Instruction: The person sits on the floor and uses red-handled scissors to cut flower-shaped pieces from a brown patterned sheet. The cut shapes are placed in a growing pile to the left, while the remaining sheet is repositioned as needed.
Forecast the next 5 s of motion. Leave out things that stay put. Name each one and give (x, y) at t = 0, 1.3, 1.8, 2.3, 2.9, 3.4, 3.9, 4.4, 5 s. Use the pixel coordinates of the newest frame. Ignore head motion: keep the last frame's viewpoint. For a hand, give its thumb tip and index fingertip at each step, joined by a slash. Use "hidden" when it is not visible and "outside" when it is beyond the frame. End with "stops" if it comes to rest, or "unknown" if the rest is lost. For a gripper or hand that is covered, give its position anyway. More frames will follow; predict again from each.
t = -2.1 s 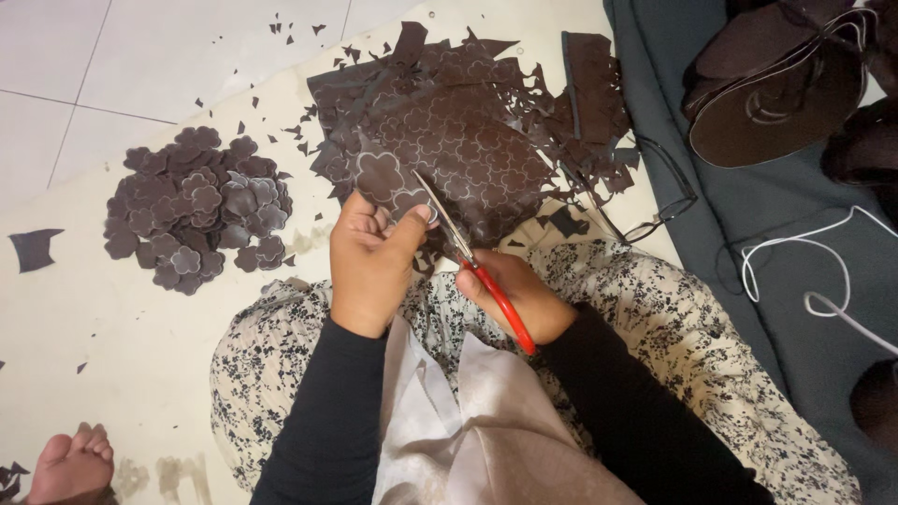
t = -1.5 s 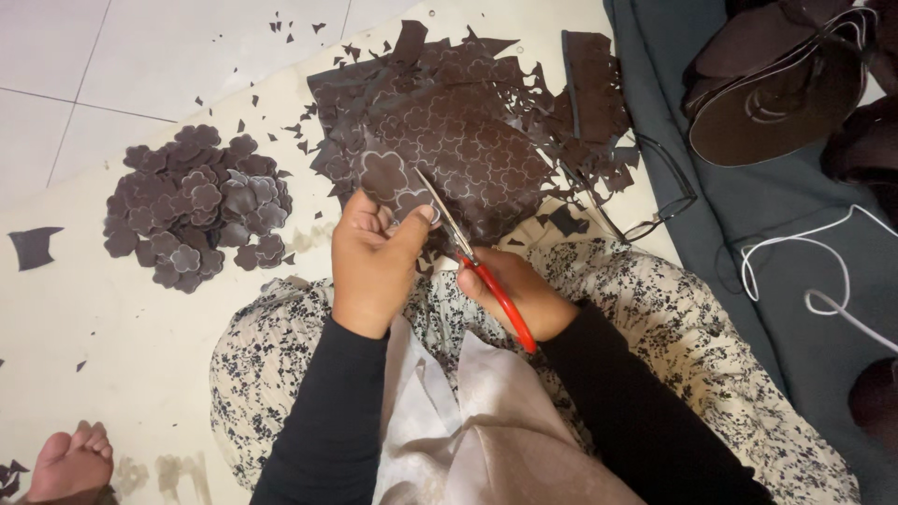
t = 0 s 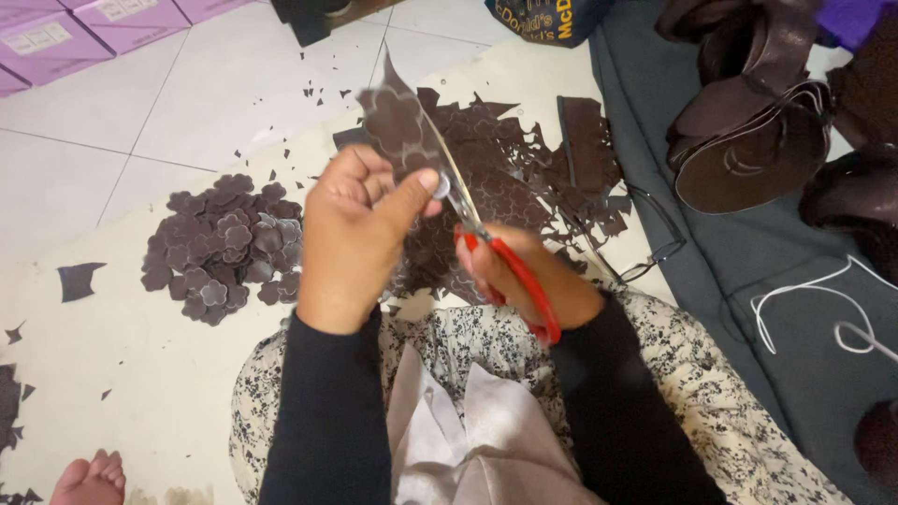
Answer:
red-handled scissors: (483, 234) (485, 260) (488, 265) (580, 225) (604, 225) (497, 264) (490, 280) stops
brown leather piece with flower outlines: (407, 143) (418, 190) (421, 201) (494, 249) (506, 237) (428, 196) (442, 201) (445, 201) (434, 207)
left hand: (427, 175)/(414, 173) (449, 210)/(441, 190) (451, 220)/(444, 206) (492, 270)/(488, 235) (488, 251)/(497, 230) (420, 220)/(416, 199) (434, 223)/(432, 211) (437, 225)/(437, 212) (425, 224)/(420, 213)
right hand: (469, 247)/(472, 271) (474, 272)/(467, 285) (481, 269)/(473, 297) (520, 241)/(506, 237) (530, 240)/(522, 239) (463, 301)/(474, 303) (481, 306)/(471, 308) (479, 294)/(475, 306) (478, 304)/(484, 309)

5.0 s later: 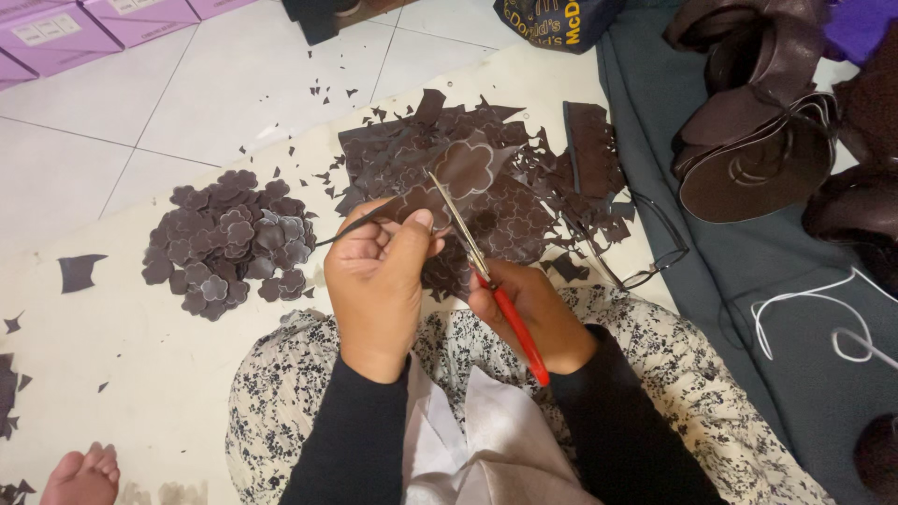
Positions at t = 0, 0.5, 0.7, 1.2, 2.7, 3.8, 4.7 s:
brown leather piece with flower outlines: (431, 199) (427, 200) (435, 210) (433, 214) (456, 215) (454, 220) (441, 236)
left hand: (421, 216)/(417, 205) (418, 215)/(412, 206) (433, 225)/(426, 217) (430, 228)/(423, 217) (452, 236)/(441, 238) (447, 235)/(451, 237) (438, 236)/(445, 238)
right hand: (471, 298)/(478, 305) (465, 298)/(475, 304) (470, 312)/(482, 312) (472, 305)/(478, 314) (476, 288)/(477, 305) (470, 300)/(476, 307) (463, 315)/(483, 312)

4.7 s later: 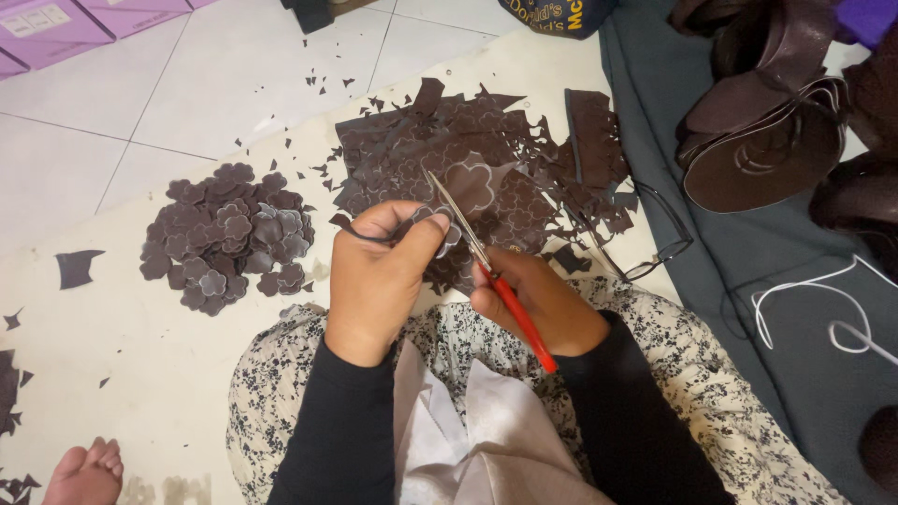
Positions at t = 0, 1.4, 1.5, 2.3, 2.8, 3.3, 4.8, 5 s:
brown leather piece with flower outlines: (442, 219) (426, 228) (420, 220) (418, 211) (425, 219) (425, 216) (450, 212) (431, 209)
left hand: (439, 218)/(446, 221) (435, 237)/(442, 229) (431, 222)/(438, 220) (426, 215)/(433, 218) (433, 221)/(440, 223) (432, 218)/(439, 228) (452, 212)/(452, 213) (427, 207)/(427, 202)
right hand: (466, 299)/(486, 297) (478, 294)/(493, 307) (476, 292)/(489, 305) (472, 290)/(480, 303) (471, 297)/(481, 307) (476, 291)/(489, 306) (476, 274)/(482, 291) (482, 270)/(488, 296)

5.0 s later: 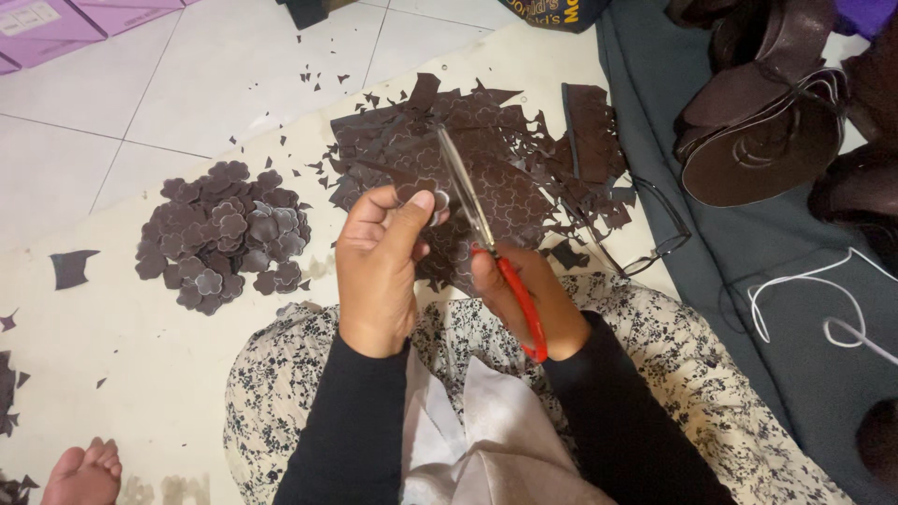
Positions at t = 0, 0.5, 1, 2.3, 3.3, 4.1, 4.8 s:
red-handled scissors: (491, 252) (478, 265) stops
left hand: (420, 200)/(421, 195) (422, 207)/(424, 210) (425, 208)/(430, 218) (421, 214)/(431, 227) (427, 213)/(432, 224) (429, 207)/(437, 210) (420, 211)/(422, 216)
right hand: (478, 264)/(483, 291) (464, 289)/(472, 293) (467, 292)/(476, 296) (468, 292)/(475, 300) (466, 290)/(473, 295) (458, 272)/(467, 287) (459, 280)/(471, 297)

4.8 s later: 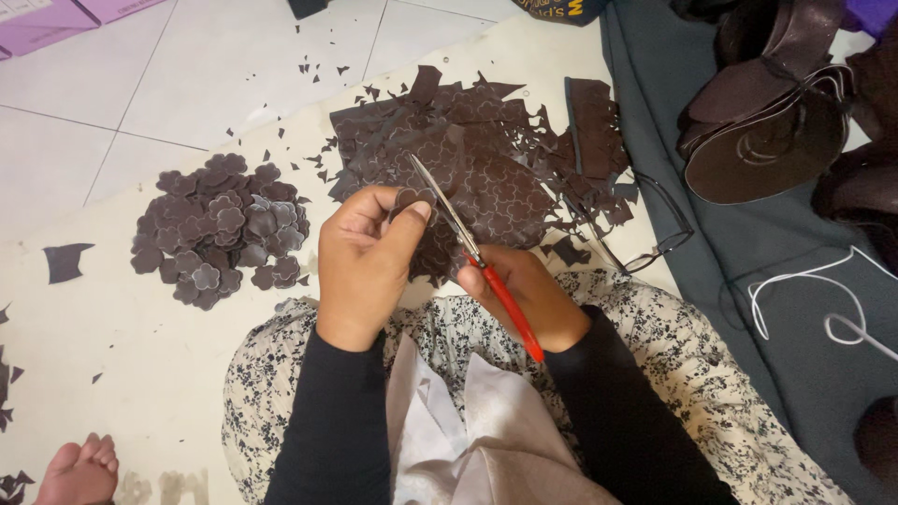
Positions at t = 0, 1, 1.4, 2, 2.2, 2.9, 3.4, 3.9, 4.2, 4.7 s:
red-handled scissors: (480, 262) (547, 243) (543, 231) (535, 242) (532, 241) (531, 245) (528, 246) (528, 241) (524, 243) (533, 217)
brown leather piece with flower outlines: (413, 206) (269, 193) hidden hidden hidden hidden hidden hidden hidden hidden
small brown leather flower piece: hidden hidden hidden hidden hidden hidden hidden (429, 213) (441, 223) (475, 235)
left hand: (421, 206)/(423, 211) (274, 184)/(264, 176) (331, 216)/(287, 185) (313, 211)/(258, 193) (327, 227)/(274, 214) (308, 200)/(224, 197) (330, 205)/(243, 179) (452, 229)/(448, 208) (453, 225)/(440, 207) (477, 250)/(468, 247)
right hand: (461, 276)/(473, 293) (536, 244)/(538, 279) (528, 234)/(535, 269) (519, 245)/(530, 277) (515, 245)/(528, 274) (515, 251)/(528, 281) (508, 248)/(525, 275) (503, 244)/(525, 276) (501, 248)/(528, 278) (495, 232)/(496, 245)

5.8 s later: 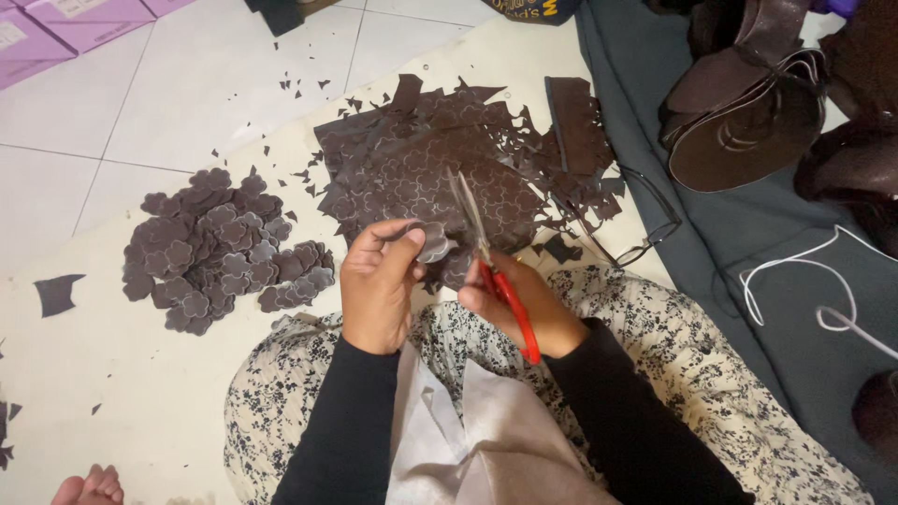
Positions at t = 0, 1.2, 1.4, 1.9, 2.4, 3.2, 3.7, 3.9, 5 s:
red-handled scissors: (487, 264) (467, 281) (466, 281) (470, 279) (471, 272) (468, 285) (465, 291) stops
small brown leather flower piece: (427, 241) (418, 225) (418, 225) (416, 226) (415, 232) (411, 234) stops
left hand: (414, 234)/(412, 224) (419, 239)/(397, 230) (421, 239)/(399, 232) (415, 235)/(394, 228) (412, 241)/(392, 236) (419, 242)/(392, 223) stops
right hand: (460, 296)/(476, 295) (446, 306)/(457, 300) (450, 300)/(459, 304) (458, 288)/(470, 315) (458, 293)/(457, 304) (452, 311)/(460, 308) (450, 312)/(458, 313) (453, 309)/(458, 316) (457, 309)/(470, 321)

